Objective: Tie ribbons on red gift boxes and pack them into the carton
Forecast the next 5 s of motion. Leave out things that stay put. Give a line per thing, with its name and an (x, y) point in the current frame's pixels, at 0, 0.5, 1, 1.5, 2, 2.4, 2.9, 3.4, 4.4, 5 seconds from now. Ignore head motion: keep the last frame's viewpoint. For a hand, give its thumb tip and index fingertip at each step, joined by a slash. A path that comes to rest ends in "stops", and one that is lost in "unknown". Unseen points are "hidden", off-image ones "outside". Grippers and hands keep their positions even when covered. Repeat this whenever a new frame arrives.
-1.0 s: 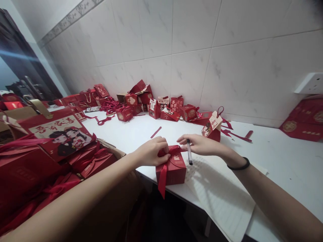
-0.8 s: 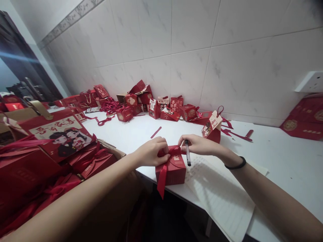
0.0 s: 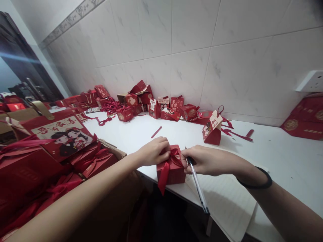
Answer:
clear pen with black grip: (197, 184) (192, 152) (185, 158) (186, 156) (187, 161) (186, 165) (185, 158) (188, 149) (186, 148) (186, 146)
right hand: (188, 170)/(189, 170) (185, 144)/(188, 143) (181, 151)/(179, 151) (181, 150)/(179, 148) (180, 153)/(178, 152) (176, 161)/(180, 158) (178, 144)/(181, 151) (173, 146)/(178, 145) (172, 140)/(169, 139) (170, 142)/(168, 144)

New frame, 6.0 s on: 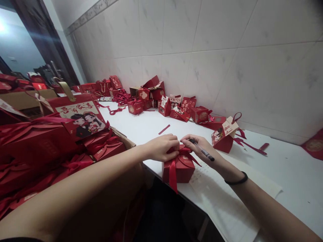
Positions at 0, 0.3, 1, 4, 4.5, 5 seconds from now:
clear pen with black grip: (201, 149) (195, 151) (207, 163) hidden hidden (247, 213)
right hand: (181, 140)/(181, 144) (182, 141)/(184, 145) (191, 159)/(197, 156) unknown

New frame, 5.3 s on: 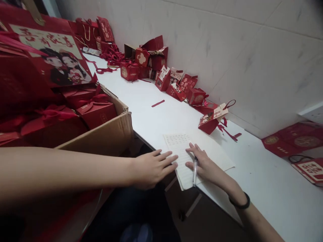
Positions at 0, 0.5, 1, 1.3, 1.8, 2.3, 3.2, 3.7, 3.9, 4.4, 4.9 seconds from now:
clear pen with black grip: (195, 169) (209, 138) (203, 143) (202, 138) (202, 138) (203, 138) (206, 140) (223, 113) (218, 112) (242, 107) (213, 143)
red gift box with cartoon couple and loop handle: (212, 120) (212, 120) (212, 120) (212, 120) (212, 120) (212, 120) (212, 120) (210, 118) (207, 118) (193, 119) (175, 150)
left hand: (157, 182)/(176, 166) (148, 172)/(169, 159) (146, 175)/(169, 161) (144, 175)/(168, 161) (141, 177)/(167, 162) (140, 177)/(167, 162) (147, 163)/(166, 162) (152, 154)/(163, 152) (155, 154)/(161, 151) (172, 143)/(180, 113) (177, 119)/(175, 116)
right hand: (186, 163)/(185, 151) (198, 127)/(194, 130) (185, 136)/(188, 141) (185, 135)/(190, 143) (186, 137)/(191, 144) (187, 137)/(193, 144) (192, 130)/(185, 136) (218, 105)/(229, 104) (218, 108)/(223, 107) (219, 96)/(217, 101) (186, 120)/(189, 123)

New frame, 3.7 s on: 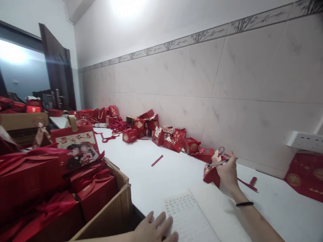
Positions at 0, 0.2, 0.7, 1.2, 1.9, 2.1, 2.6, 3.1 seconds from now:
clear pen with black grip: (222, 162) (218, 161) (229, 161) (220, 215) (207, 228) (204, 226) (203, 231) (200, 230)
red gift box with cartoon couple and loop handle: (213, 169) (212, 169) (195, 178) (186, 234) outside outside outside outside
left hand: outside/(176, 236) outside/(174, 234) (180, 222)/(179, 179) (177, 189)/(175, 184) (177, 201)/(185, 189) (178, 200)/(185, 187) (177, 202)/(186, 189) (178, 205)/(188, 192)
right hand: (213, 156)/(222, 153) (215, 158)/(220, 155) (206, 154)/(208, 157) (186, 188)/(190, 191) (188, 204)/(191, 196) (190, 202)/(193, 198) (190, 204)/(190, 206) (190, 204)/(192, 210)

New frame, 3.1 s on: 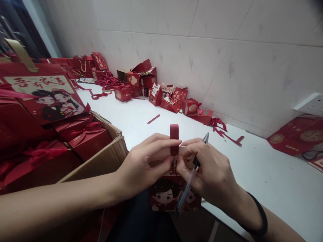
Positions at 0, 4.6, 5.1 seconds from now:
red gift box with cartoon couple and loop handle: (174, 183) (65, 147) (61, 155)
left hand: (170, 155)/(184, 144) (38, 141)/(53, 142) (46, 138)/(48, 147)

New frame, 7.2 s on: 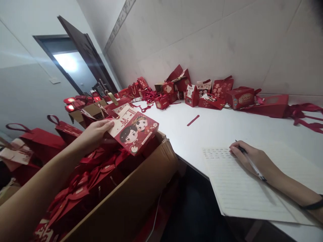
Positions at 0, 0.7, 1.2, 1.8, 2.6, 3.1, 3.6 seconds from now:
clear pen with black grip: (251, 162) (247, 162) (248, 162) (276, 145) (267, 144) stops
red gift box with cartoon couple and loop handle: (132, 129) (144, 143) (150, 148) stops
left hand: (115, 123)/(118, 126) (136, 142)/(131, 147) unknown
right hand: (230, 149)/(231, 151) (229, 149)/(230, 152) (231, 148)/(232, 152) (256, 131)/(248, 136) (239, 147)/(254, 154) unknown

